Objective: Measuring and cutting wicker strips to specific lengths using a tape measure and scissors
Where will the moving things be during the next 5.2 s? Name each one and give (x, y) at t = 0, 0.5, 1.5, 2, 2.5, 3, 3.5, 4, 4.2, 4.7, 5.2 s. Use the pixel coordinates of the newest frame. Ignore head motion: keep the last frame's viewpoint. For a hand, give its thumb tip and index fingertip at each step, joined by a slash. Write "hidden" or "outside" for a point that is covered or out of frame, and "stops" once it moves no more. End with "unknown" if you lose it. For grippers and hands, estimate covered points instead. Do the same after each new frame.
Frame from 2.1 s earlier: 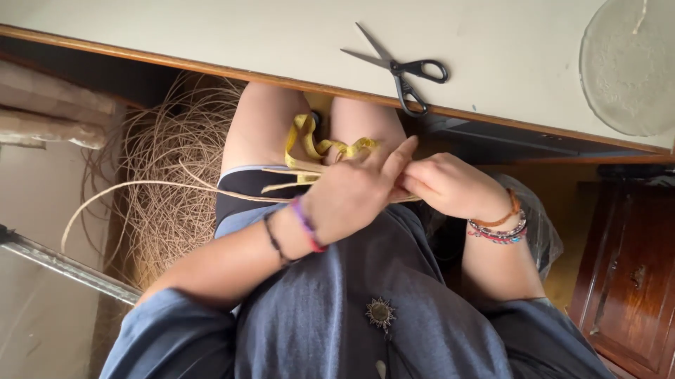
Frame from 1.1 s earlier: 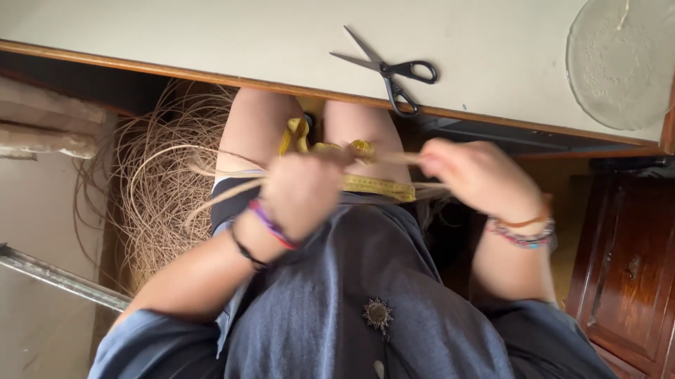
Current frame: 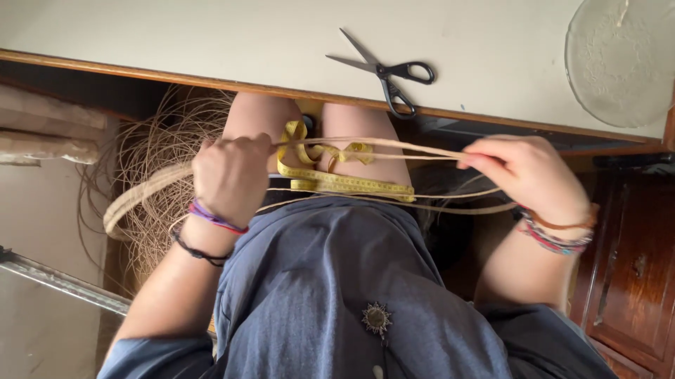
bunch of wicker strips: (369, 144) (383, 156) (372, 134) (385, 162) (375, 176) (363, 135) (379, 152) (357, 171) (369, 174) (366, 170) (347, 157)
left hand: (265, 144)/(260, 155) (308, 165)/(327, 159) (266, 149)/(267, 149) (345, 169)/(362, 161) (387, 194)/(386, 129) (260, 158)/(278, 157) (325, 161)/(335, 160) (335, 185)/(322, 126) (376, 179)/(368, 163) (364, 177)/(362, 164) (343, 164)/(338, 172)
right hand: (467, 159)/(460, 163) (444, 164)/(446, 172) (477, 142)/(476, 159) (414, 163)/(414, 164) (386, 174)/(402, 176) (452, 147)/(446, 154) (421, 157)/(418, 154) (389, 168)/(391, 172) (373, 170)/(380, 175) (383, 167)/(385, 168) (401, 103)/(402, 60)

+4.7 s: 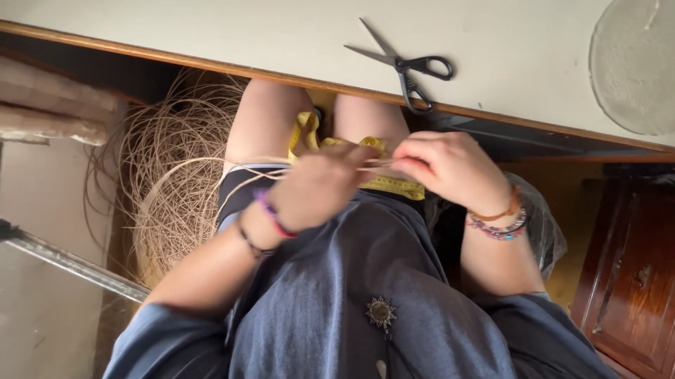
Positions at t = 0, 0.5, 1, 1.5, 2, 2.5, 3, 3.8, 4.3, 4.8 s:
black-handled scissors: (401, 64) (398, 65) (427, 168) (391, 165) (397, 157) (403, 75) stops
bunch of wicker strips: (378, 164) (359, 151) (334, 128) (370, 159) (376, 150) (366, 138) (372, 131) (364, 108) (343, 107) (307, 178)
left hand: (375, 172)/(374, 159) (355, 157)/(349, 166) (331, 133)/(334, 144) (363, 167)/(365, 180) (373, 164)/(376, 176) (363, 149)/(367, 164) (366, 141)/(375, 156) (365, 113)/(378, 112) (325, 86)/(343, 86) (369, 171)/(391, 131)
right hand: (396, 162)/(397, 163) (415, 98)/(420, 53) (418, 193)/(411, 158) (391, 208)/(388, 192) (393, 189)/(400, 187) (423, 104)/(426, 76) (416, 93)/(411, 64) (366, 140)/(360, 147) (371, 142)/(382, 169) (384, 174)/(392, 181)

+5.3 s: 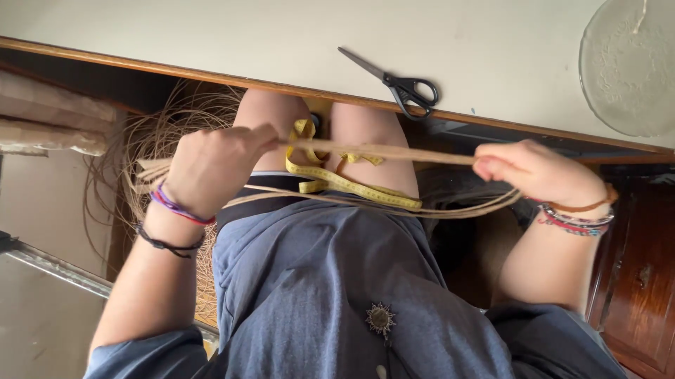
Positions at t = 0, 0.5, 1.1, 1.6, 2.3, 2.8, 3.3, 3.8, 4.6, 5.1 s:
bunch of wicker strips: (374, 151) (313, 186) (383, 172) (384, 147) (394, 148) (387, 175) (351, 146) (369, 150) (367, 150) (367, 166)
left hand: (276, 144)/(268, 139) (393, 181)/(413, 149) (337, 175)/(343, 161) (266, 156)/(298, 142) (317, 155)/(338, 145) (409, 188)/(406, 127) (247, 149)/(245, 154) (298, 157)/(317, 154) (274, 157)/(275, 162) (344, 169)/(345, 171)
right hand: (484, 161)/(489, 181) (410, 179)/(421, 187) (437, 177)/(458, 182) (488, 159)/(499, 174) (459, 153)/(467, 168) (403, 177)/(415, 180) (455, 160)/(461, 168) (429, 159)/(429, 163) (448, 157)/(446, 164) (383, 167)/(380, 168)

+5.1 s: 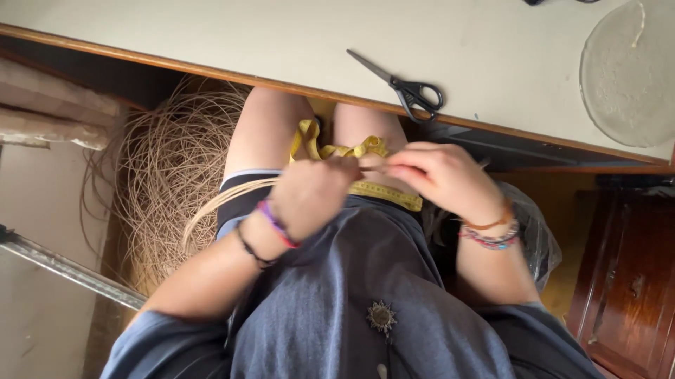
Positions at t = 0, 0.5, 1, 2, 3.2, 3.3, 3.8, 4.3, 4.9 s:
black-handled scissors: (398, 84) (398, 84) (398, 84) (406, 175) (388, 151) (385, 151) (413, 98) (396, 80) (396, 80)
bunch of wicker strips: (371, 166) (368, 178) (377, 173) (337, 128) (363, 146) (362, 146) (346, 125) (345, 127) (270, 150)
left hand: (348, 168)/(349, 171) (377, 205)/(371, 146) (378, 190)/(380, 152) (333, 137)/(339, 145) (357, 155)/(352, 180) (355, 155)/(350, 178) (351, 132)/(351, 162) (348, 129)/(346, 161) (266, 140)/(245, 162)
right hand: (388, 167)/(384, 169) (377, 181)/(378, 181) (386, 173)/(384, 172) (418, 216)/(404, 197) (397, 177)/(384, 187) (394, 178)/(382, 189) (415, 145)/(421, 108) (372, 145)/(367, 142) (385, 169)/(372, 171)

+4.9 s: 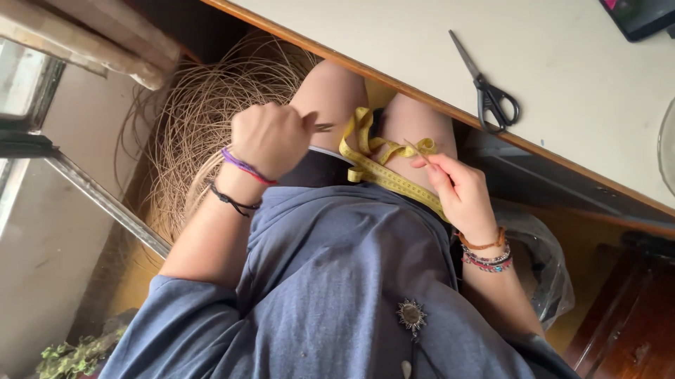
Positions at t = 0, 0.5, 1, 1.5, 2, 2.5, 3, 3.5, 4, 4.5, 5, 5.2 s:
yellow tape measure: (374, 163) (372, 163) (387, 170) (390, 177) (382, 168) (380, 162) (373, 154) (407, 185) (394, 180) (406, 184) (387, 189) (373, 191)
long single wicker strip: (420, 153) (412, 145) (431, 154) (418, 154) (385, 165) (380, 159) (371, 152) (297, 183) (398, 177) (285, 167) (390, 186) (378, 187)
left hand: (314, 117)/(287, 135) (344, 145)/(346, 135) (344, 154)/(336, 160) (376, 178)/(373, 162) (384, 163)/(385, 151) (359, 129)/(362, 132) (267, 85)/(273, 85) (410, 195)/(416, 174) (335, 161)/(334, 157) (418, 195)/(414, 180) (352, 180)/(338, 171) (311, 172)/(299, 164)
right hand: (431, 168)/(415, 168) (423, 161)/(414, 165) (441, 168)/(439, 172) (424, 168)/(416, 172) (395, 177)/(393, 180) (407, 181)/(398, 163) (463, 201)/(458, 213) (423, 201)/(424, 210) (489, 204)/(477, 206) (422, 199)/(419, 206) (448, 202)/(438, 206) (450, 205)/(443, 212)

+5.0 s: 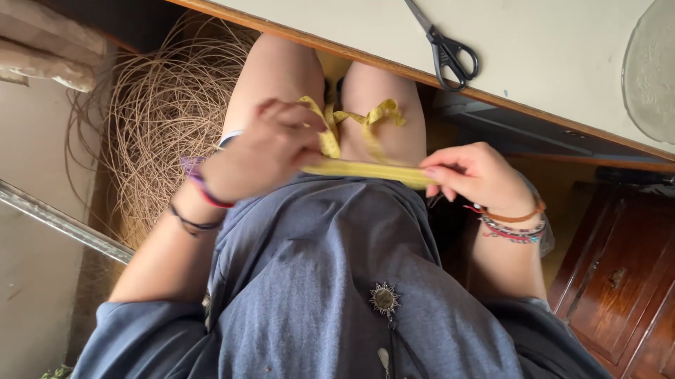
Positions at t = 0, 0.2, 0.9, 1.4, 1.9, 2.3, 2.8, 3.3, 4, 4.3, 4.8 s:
yellow tape measure: (364, 168) (351, 171) (373, 161) (365, 158) (385, 167) (376, 157) (368, 158) (352, 128) stops
long single wicker strip: (367, 164) (355, 166) (376, 156) (363, 153) (257, 163) (371, 153) (363, 153) (376, 156) (397, 127) (364, 121) (289, 161)
left hand: (326, 162)/(311, 154) (283, 158)/(269, 150) (348, 159)/(344, 153) (285, 146)/(277, 147) (389, 163)/(383, 158) (354, 155)/(347, 151) (341, 151)/(340, 147) (372, 162)/(366, 160) (394, 108)/(404, 119) (308, 58)/(321, 61) (425, 179)/(436, 117)
right hand: (429, 175)/(419, 180) (431, 177)/(425, 185) (418, 164)/(410, 171) (437, 166)/(433, 177) (395, 164)/(387, 171) (398, 156)/(386, 157) (396, 161)/(389, 159) (388, 163)/(382, 157) (392, 120)/(386, 128) (408, 154)/(405, 156) (409, 172)/(408, 179)

